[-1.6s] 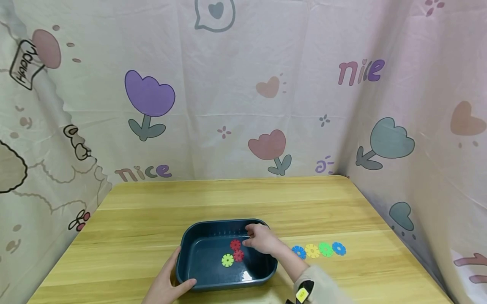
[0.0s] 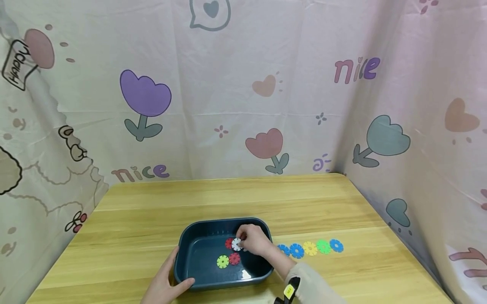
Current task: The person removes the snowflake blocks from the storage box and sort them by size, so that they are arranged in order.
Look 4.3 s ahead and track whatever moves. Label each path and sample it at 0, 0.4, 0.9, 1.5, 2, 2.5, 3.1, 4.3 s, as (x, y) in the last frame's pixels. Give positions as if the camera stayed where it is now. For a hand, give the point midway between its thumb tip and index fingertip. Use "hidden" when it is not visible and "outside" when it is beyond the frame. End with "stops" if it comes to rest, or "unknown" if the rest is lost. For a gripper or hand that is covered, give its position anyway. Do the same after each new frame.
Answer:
white snowflake block: (237, 244) (242, 229) (284, 215) (339, 227) (348, 242) stops
right hand: (233, 246) (238, 230) (281, 216) (338, 228) (349, 243) (349, 246) (334, 222) (233, 248)

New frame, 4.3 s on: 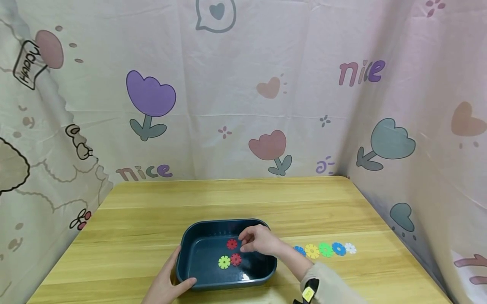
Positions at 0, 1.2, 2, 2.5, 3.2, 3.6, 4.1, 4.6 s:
red snowflake block: (236, 259) (236, 258) (258, 231) (305, 224) (356, 237) (363, 246) stops
right hand: (235, 248) (231, 263) (253, 231) (301, 225) (354, 239) (363, 247) (363, 250) (364, 247)

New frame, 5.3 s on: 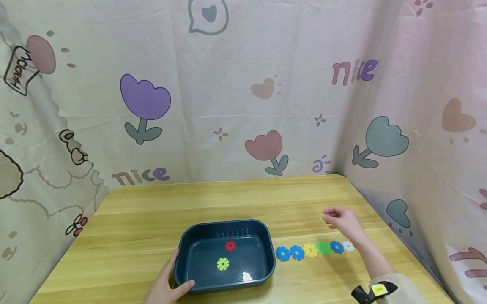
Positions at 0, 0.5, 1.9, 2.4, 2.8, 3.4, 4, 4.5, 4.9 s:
lime green snowflake block: (223, 263) (223, 263) (222, 264) (224, 264) (233, 245) (278, 223) (336, 227) (361, 236) (370, 243)
right hand: (320, 217) (269, 222) (216, 267) (220, 265) (228, 246) (275, 224) (336, 228) (364, 238) (372, 245)

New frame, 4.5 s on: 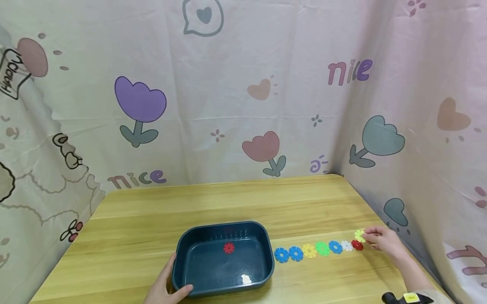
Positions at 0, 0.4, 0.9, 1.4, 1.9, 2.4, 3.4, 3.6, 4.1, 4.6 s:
lime green snowflake block: (360, 236) (368, 243) stops
red snowflake block: (229, 248) (229, 248) (229, 248) (229, 248) (229, 248) (229, 248) (229, 247) (229, 249) (231, 248) (245, 233)
right hand: (363, 238) (370, 245) (371, 246) (365, 232) (321, 211) (259, 224) (221, 252) (221, 255) (222, 257) (235, 236)

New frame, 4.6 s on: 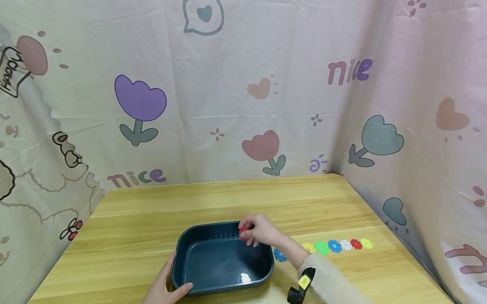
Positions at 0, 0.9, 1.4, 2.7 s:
red snowflake block: (244, 232) (325, 214) (361, 224) (377, 242)
right hand: (235, 235) (320, 213) (357, 225) (381, 244)

